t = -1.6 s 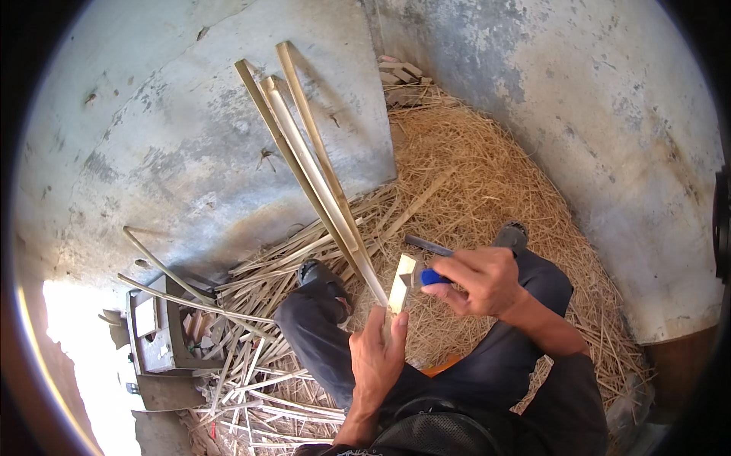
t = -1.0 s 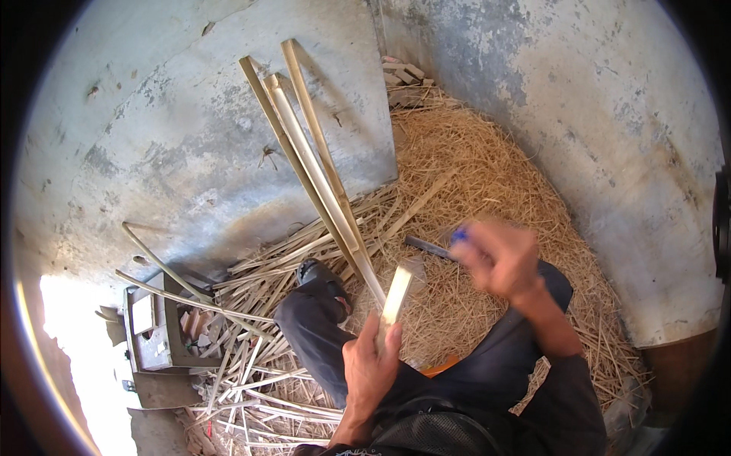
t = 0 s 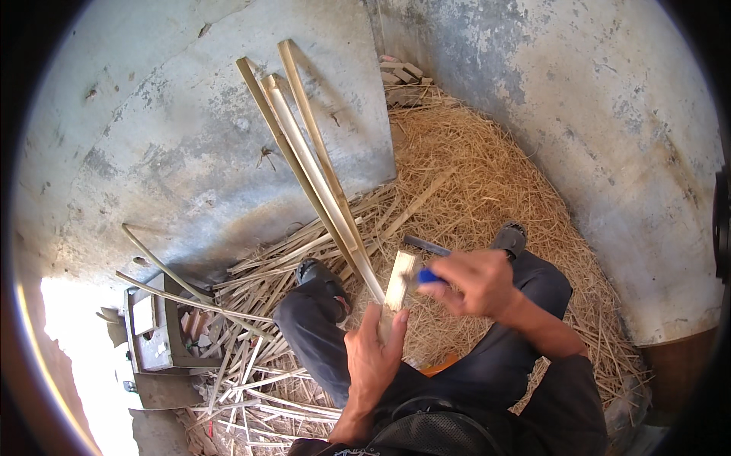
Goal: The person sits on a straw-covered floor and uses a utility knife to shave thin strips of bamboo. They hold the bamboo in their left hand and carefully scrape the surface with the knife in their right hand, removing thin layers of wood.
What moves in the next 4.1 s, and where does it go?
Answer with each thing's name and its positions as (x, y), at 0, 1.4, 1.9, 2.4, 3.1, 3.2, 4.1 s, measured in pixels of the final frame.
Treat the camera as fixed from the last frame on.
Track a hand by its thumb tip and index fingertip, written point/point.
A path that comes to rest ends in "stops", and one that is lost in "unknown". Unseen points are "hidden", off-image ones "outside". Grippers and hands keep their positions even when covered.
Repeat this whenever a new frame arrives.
blue utility knife: (429, 276) (425, 296) (494, 227) (420, 296) stops
long split bamboo strip: (396, 294) (397, 292) (401, 315) (401, 290) stops
left hand: (404, 314)/(386, 323) (399, 322)/(394, 331) (395, 340)/(398, 350) (399, 318)/(400, 322) (404, 319)/(394, 326) stops
right hand: (425, 284)/(436, 265) (418, 309)/(424, 289) (476, 235)/(483, 218) (416, 310)/(422, 291) (418, 317)/(428, 296) (418, 312)/(427, 294) (420, 311)/(426, 291)

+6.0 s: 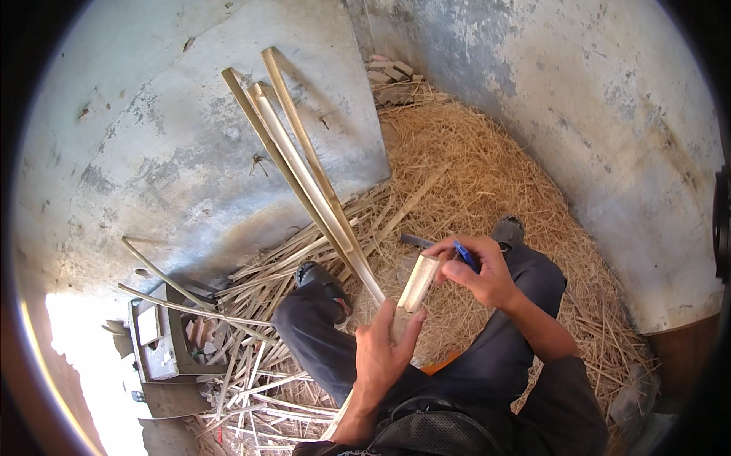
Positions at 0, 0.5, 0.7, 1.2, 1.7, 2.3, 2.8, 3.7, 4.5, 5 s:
blue utility knife: (465, 254) (433, 293) (434, 291) (529, 206) (417, 303) (419, 299) (426, 302) (439, 283) (447, 277) (416, 306)
long split bamboo strip: (412, 294) (409, 287) (406, 288) (392, 311) (396, 291) (395, 288) (392, 298) (399, 306) (410, 315) (397, 295)
left hand: (422, 312)/(398, 323) (416, 313)/(394, 324) (412, 314)/(390, 331) (399, 336)/(385, 341) (403, 319)/(387, 321) (403, 317)/(383, 322) (405, 324)/(389, 323) (404, 330)/(402, 334) (403, 339)/(402, 361) (400, 325)/(395, 341)
right hand: (440, 270)/(429, 254) (424, 307)/(433, 286) (424, 302)/(437, 281) (507, 205)/(511, 199) (412, 315)/(421, 294) (415, 311)/(423, 289) (419, 313)/(426, 291) (430, 295)/(439, 274) (435, 286)/(444, 266) (412, 320)/(420, 299)

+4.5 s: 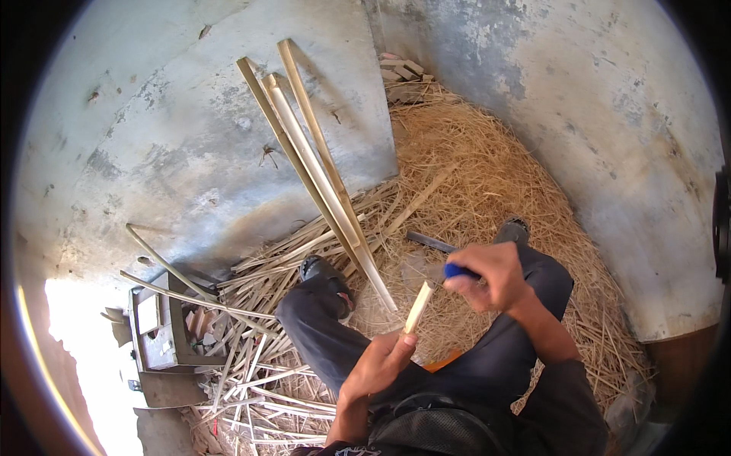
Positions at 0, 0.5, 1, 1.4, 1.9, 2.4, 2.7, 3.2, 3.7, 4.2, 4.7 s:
blue utility knife: (457, 271) (424, 300) (493, 220) (489, 221) (502, 215) (488, 212) (499, 226) (561, 203) (594, 164) (593, 128) (536, 186)
long split bamboo strip: (417, 310) (405, 290) (377, 315) (212, 399) (133, 303) (262, 256) (365, 297) (438, 236) (483, 237) (496, 218) (417, 139)
left hand: (410, 334)/(408, 356) (407, 319)/(401, 336) (376, 338)/(374, 341) (107, 389)/(104, 367) unknown
right hand: (445, 281)/(454, 261) (420, 314)/(428, 294) (475, 224)/(481, 211) (469, 225)/(472, 214) (482, 214)/(481, 212) (478, 214)/(454, 210) (524, 196)/(470, 181) (584, 166)/(568, 162) (605, 132)/(595, 127) (604, 95)/(591, 90) (537, 158)/(504, 150)

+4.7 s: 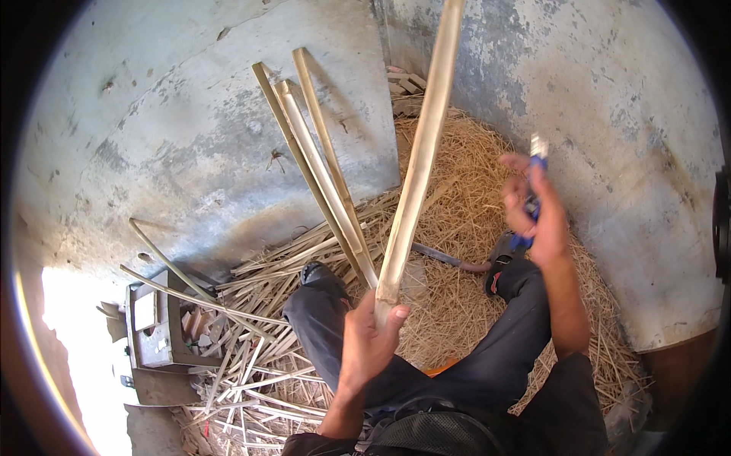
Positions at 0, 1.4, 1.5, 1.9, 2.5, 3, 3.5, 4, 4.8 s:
blue utility knife: (533, 194) (473, 232) (472, 232) (481, 232) (444, 279) (441, 281) (438, 284) (539, 191) (428, 294)
long split bamboo strip: (425, 148) (467, 149) (469, 150) (466, 147) (455, 144) (461, 146) (460, 145) (466, 156) (435, 152)
left hand: (407, 305)/(397, 295) (449, 298)/(437, 291) (447, 295)/(433, 287) (440, 291)/(424, 292) (426, 291)/(415, 297) (420, 292)/(410, 302) (417, 296)/(411, 300) (413, 322)/(408, 333) (408, 308)/(402, 320)
right hand: (535, 168)/(505, 161) (440, 239)/(428, 229) (439, 239)/(427, 230) (464, 244)/(464, 233) (437, 293)/(444, 267) (433, 294)/(442, 268) (430, 294)/(441, 271) (517, 189)/(523, 184) (423, 305)/(428, 283)

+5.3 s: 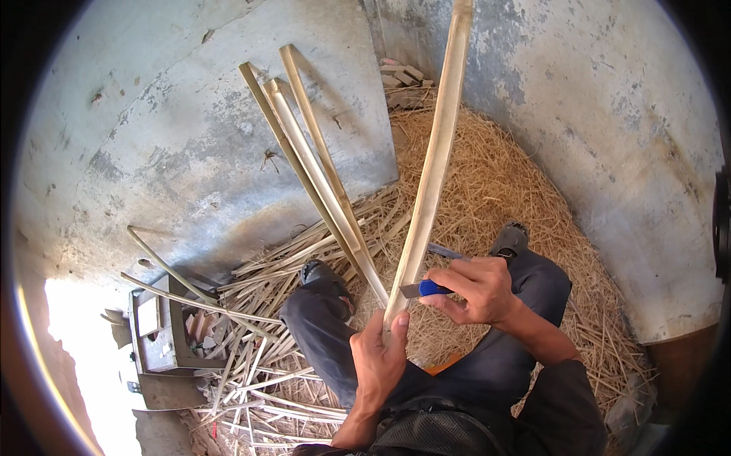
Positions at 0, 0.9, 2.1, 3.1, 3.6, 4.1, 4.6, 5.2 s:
blue utility knife: (432, 288) (451, 250) (467, 222) (428, 310) (416, 319) (420, 311) (520, 192) (425, 319)
long split bamboo strip: (440, 148) (441, 146) (453, 144) (438, 148) (430, 147) (435, 147) (469, 150) (443, 150)
left hand: (400, 312)/(398, 329) (400, 331)/(394, 343) (408, 337)/(411, 346) (405, 327)/(415, 341) (409, 322)/(409, 339) (400, 315)/(405, 328) (409, 335)/(404, 341) (407, 325)/(405, 330)
right hand: (424, 299)/(431, 278) (441, 254)/(451, 238) (429, 237)/(424, 225) (421, 326)/(431, 300) (413, 332)/(423, 311) (417, 324)/(424, 299) (497, 201)/(508, 191) (419, 331)/(425, 307)

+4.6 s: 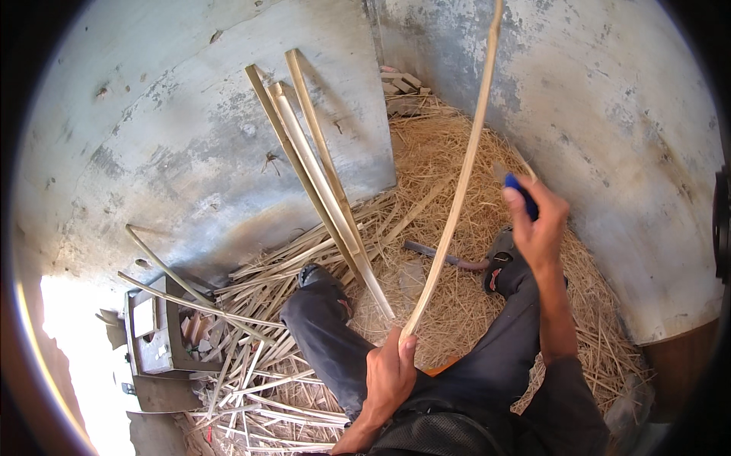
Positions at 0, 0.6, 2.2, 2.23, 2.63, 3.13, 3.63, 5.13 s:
blue utility knife: (520, 193) (428, 316) (517, 186) (522, 185) (461, 232) (465, 224) (468, 233) (445, 292)
long split bamboo strip: (471, 154) (446, 154) (471, 155) (473, 155) (431, 152) (467, 158) (465, 155) (476, 152)
left hand: (413, 332)/(407, 339) (412, 321)/(408, 328) (402, 350)/(399, 359) (401, 351)/(399, 361) (390, 338)/(386, 352) (402, 338)/(380, 320) (420, 324)/(409, 324) (409, 342)/(410, 344)
right hand: (497, 201)/(507, 193) (422, 327)/(429, 304) (501, 184)/(505, 184) (509, 178)/(510, 180) (455, 234)/(432, 227) (440, 229)/(426, 216) (458, 242)/(447, 231) (435, 303)/(447, 282)

